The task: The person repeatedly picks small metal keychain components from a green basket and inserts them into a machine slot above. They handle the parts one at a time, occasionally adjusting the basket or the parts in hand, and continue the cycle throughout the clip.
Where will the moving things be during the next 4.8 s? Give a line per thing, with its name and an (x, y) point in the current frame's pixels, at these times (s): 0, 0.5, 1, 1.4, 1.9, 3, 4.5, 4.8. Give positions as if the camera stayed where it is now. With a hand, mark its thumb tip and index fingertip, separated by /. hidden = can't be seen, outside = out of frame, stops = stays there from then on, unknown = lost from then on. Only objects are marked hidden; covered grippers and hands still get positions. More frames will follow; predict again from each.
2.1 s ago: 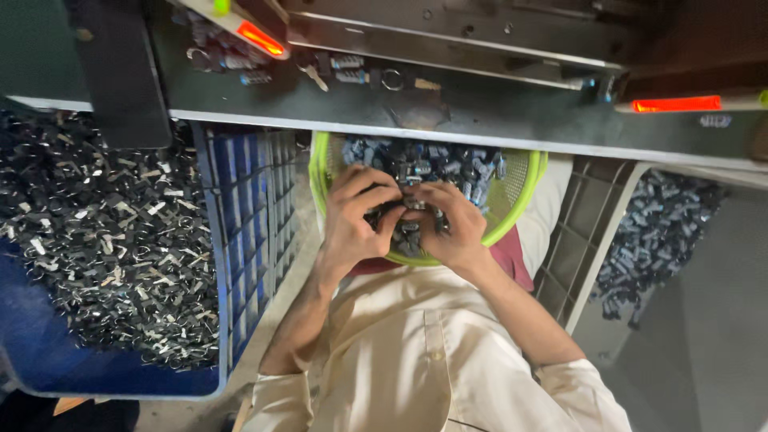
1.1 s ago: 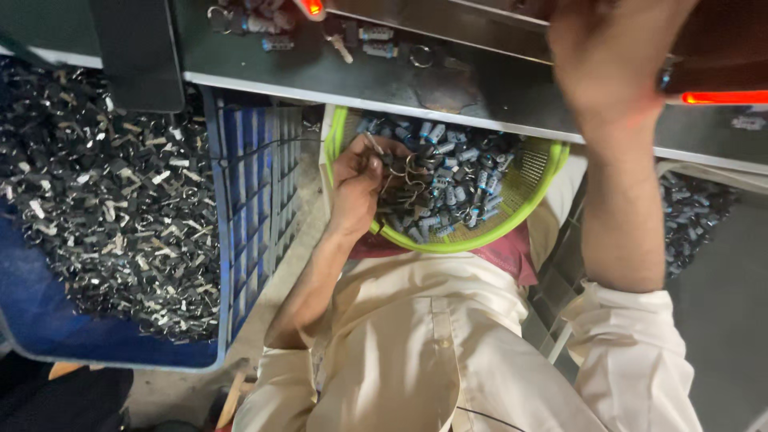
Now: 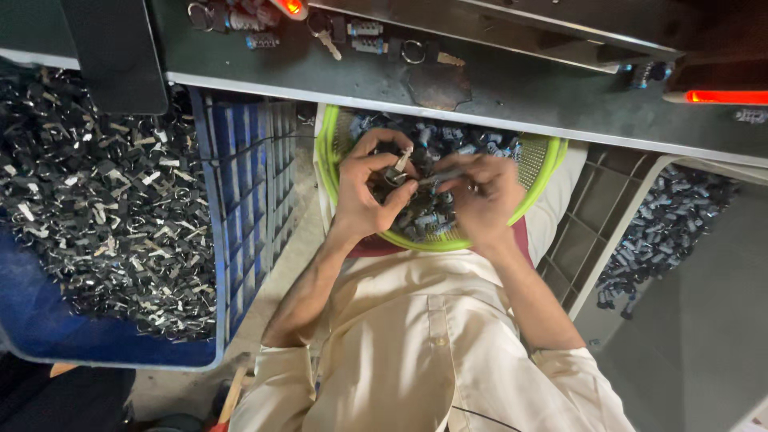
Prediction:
bunch of black-headed keys on rings: (390, 175) (385, 221) (386, 203) (399, 192) (398, 200) (381, 174) (385, 202) (380, 200)
grey and blue lock cylinder: hidden hidden hidden (441, 179) (433, 180) outside hidden hidden
left hand: (411, 187)/(408, 175) (397, 248)/(405, 227) (426, 225)/(398, 203) (425, 198)/(414, 176) (424, 196)/(415, 182) (391, 169)/(380, 155) (390, 220)/(398, 194) (405, 207)/(399, 206)
right hand: (464, 171)/(480, 164) outside (449, 186)/(437, 164) (456, 183)/(447, 176) (448, 180)/(450, 168) (557, 45)/(538, 30) outside (561, 44)/(543, 35)

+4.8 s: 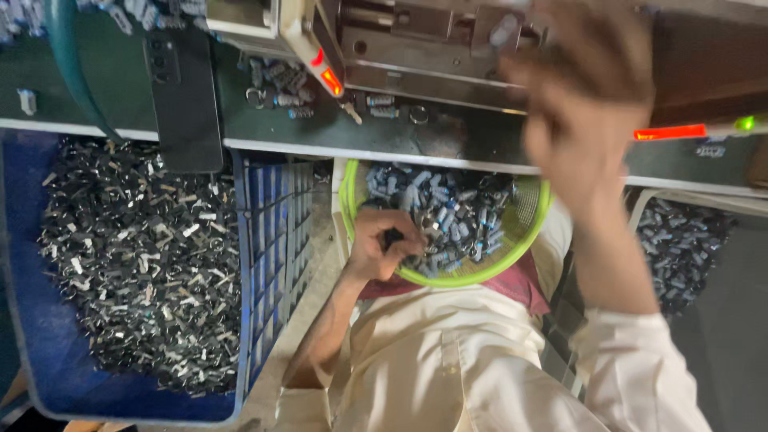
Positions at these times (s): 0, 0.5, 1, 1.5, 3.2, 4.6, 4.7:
bunch of black-headed keys on rings: (395, 240) (409, 219) (405, 224) (401, 231) (390, 240) (399, 226) (397, 225)
grey and blue lock cylinder: hidden (437, 216) (500, 182) (501, 36) hidden hidden hidden
grey and blue lock cylinder: hidden hidden hidden hidden hidden (523, 152) (526, 45)
left hand: (418, 245)/(412, 245) (429, 222)/(423, 204) (421, 234)/(421, 216) (427, 245)/(413, 230) (400, 264)/(382, 238) (431, 233)/(420, 215) (423, 229)/(412, 211)
right hand: (536, 100)/(520, 93) (454, 216)/(450, 210) (508, 175)/(533, 171) (536, 58)/(521, 57) (542, 63)/(539, 63) (522, 143)/(551, 142) (545, 63)/(557, 48)

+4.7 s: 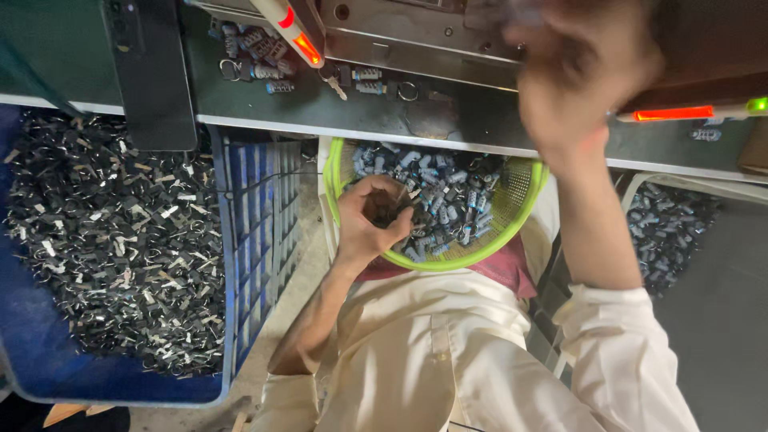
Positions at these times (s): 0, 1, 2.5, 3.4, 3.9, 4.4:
bunch of black-headed keys on rings: (385, 208) (393, 206) (390, 208) (393, 211) (401, 220) (319, 224)
grey and blue lock cylinder: hidden hidden hidden (426, 202) (446, 193) hidden
left hand: (412, 212)/(401, 193) (416, 211)/(406, 191) (414, 221)/(395, 183) (417, 212)/(410, 191) (420, 220)/(413, 206) (332, 221)/(321, 210)
right hand: (543, 37)/(556, 21) (448, 195)/(437, 186) unknown

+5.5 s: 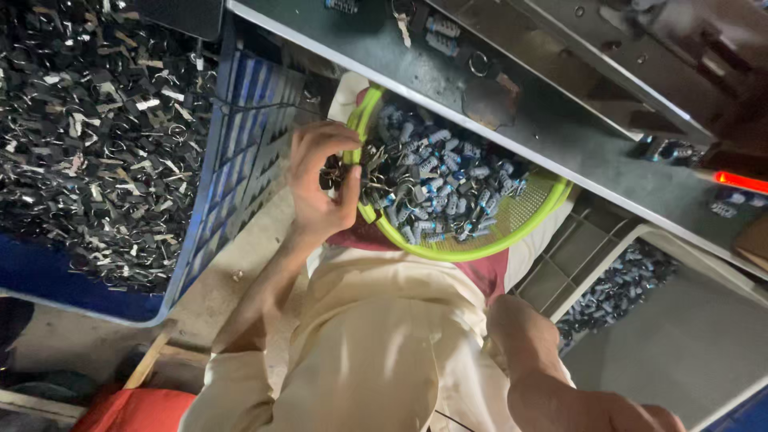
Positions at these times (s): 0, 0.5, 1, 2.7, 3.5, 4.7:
bunch of black-headed keys on rings: (334, 174) (327, 171) (330, 170) (327, 172) (329, 171) (355, 174)
left hand: (355, 164)/(353, 143) (343, 166)/(343, 149) (412, 214)/(416, 187) (421, 193)/(416, 183) (418, 190)/(419, 180) (377, 178)/(382, 161)
right hand: (486, 343)/(495, 332) (436, 219)/(446, 210) (436, 200)/(433, 182) (574, 106)/(583, 93) (424, 195)/(450, 187) (615, 89)/(635, 70)

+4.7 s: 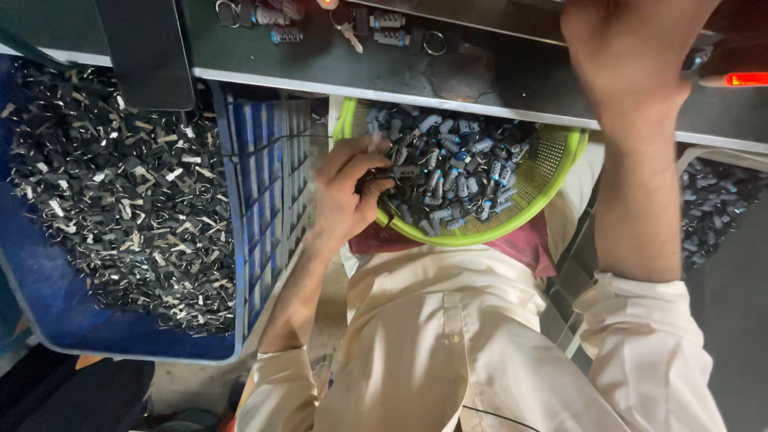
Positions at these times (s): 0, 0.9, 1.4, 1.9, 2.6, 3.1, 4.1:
bunch of black-headed keys on rings: (364, 182) (373, 197) (334, 182) (374, 168) (356, 183) (342, 194) (350, 196)
grey and blue lock cylinder: (406, 172) (450, 162) hidden hidden hidden hidden hidden
grey and blue lock cylinder: hidden hidden hidden hidden (417, 168) (440, 158) hidden
left hand: (386, 180)/(385, 163) (389, 185)/(389, 175) (405, 199)/(414, 188) (396, 161)/(398, 151) (407, 177)/(400, 169) (404, 184)/(408, 176) (454, 194)/(459, 185)
right hand: (613, 9)/outside (456, 159)/(472, 156) (641, 7)/(686, 9) unknown

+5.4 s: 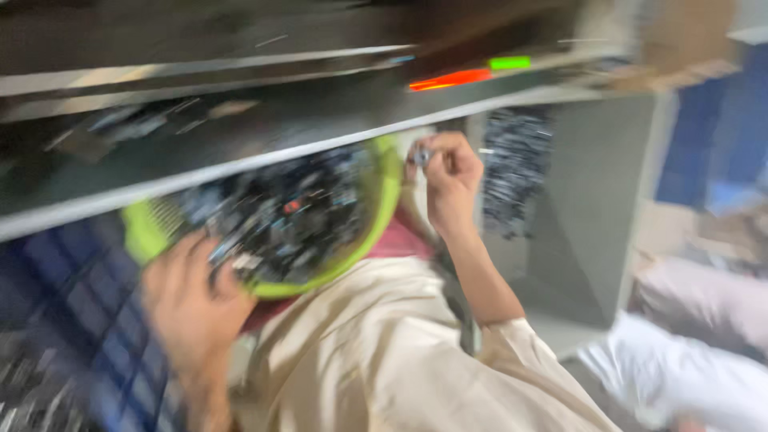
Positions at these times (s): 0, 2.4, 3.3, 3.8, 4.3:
black-headed key on a ring: hidden hidden (270, 265) (253, 257) (252, 292)
left hand: (230, 263)/(211, 240) (155, 355)/(139, 358) (257, 270)/(259, 261) (250, 258)/(246, 250) (271, 275)/(278, 274)

